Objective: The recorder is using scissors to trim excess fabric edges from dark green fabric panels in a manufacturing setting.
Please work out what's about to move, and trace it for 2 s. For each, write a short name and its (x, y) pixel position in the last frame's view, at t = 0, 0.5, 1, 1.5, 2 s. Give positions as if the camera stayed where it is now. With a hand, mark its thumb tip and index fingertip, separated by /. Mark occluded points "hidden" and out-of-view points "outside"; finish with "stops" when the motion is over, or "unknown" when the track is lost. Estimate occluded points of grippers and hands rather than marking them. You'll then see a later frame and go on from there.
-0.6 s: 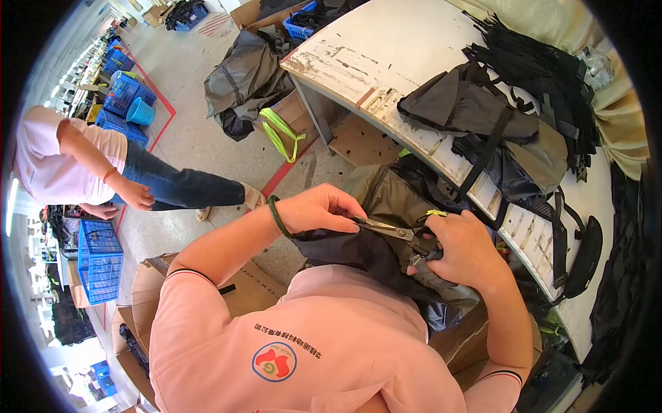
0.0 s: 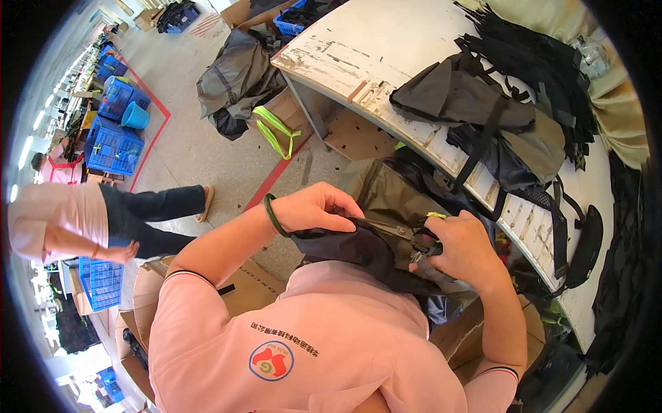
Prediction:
metal scissors with dark handles: (404, 232) (404, 232) (401, 229) (457, 235) (445, 282)
dark green and black fabric panel: (381, 229) (381, 230) (378, 228) (390, 232) (395, 232)
left hand: (351, 230)/(363, 224) (351, 230)/(362, 223) (351, 228)/(362, 221) (331, 210)/(341, 205) (304, 192)/(310, 187)
right hand: (420, 266)/(439, 240) (415, 269)/(439, 241) (419, 261)/(436, 236) (443, 265)/(467, 248) (444, 301)/(451, 285)

